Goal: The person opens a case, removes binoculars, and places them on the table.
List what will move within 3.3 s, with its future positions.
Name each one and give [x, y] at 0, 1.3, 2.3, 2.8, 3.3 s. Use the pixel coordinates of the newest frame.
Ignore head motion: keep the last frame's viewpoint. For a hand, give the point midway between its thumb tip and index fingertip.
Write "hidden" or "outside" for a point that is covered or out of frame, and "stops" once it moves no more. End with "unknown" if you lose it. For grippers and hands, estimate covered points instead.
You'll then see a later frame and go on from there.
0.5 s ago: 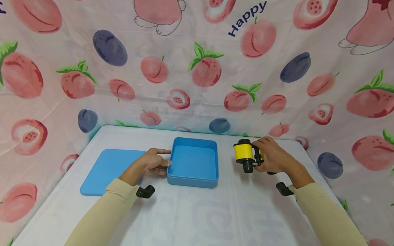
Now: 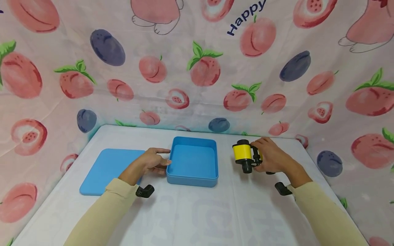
yellow and black binoculars: [254, 156] [254, 161] [254, 165] stops
right hand: [253, 156] [252, 161] [252, 165] stops

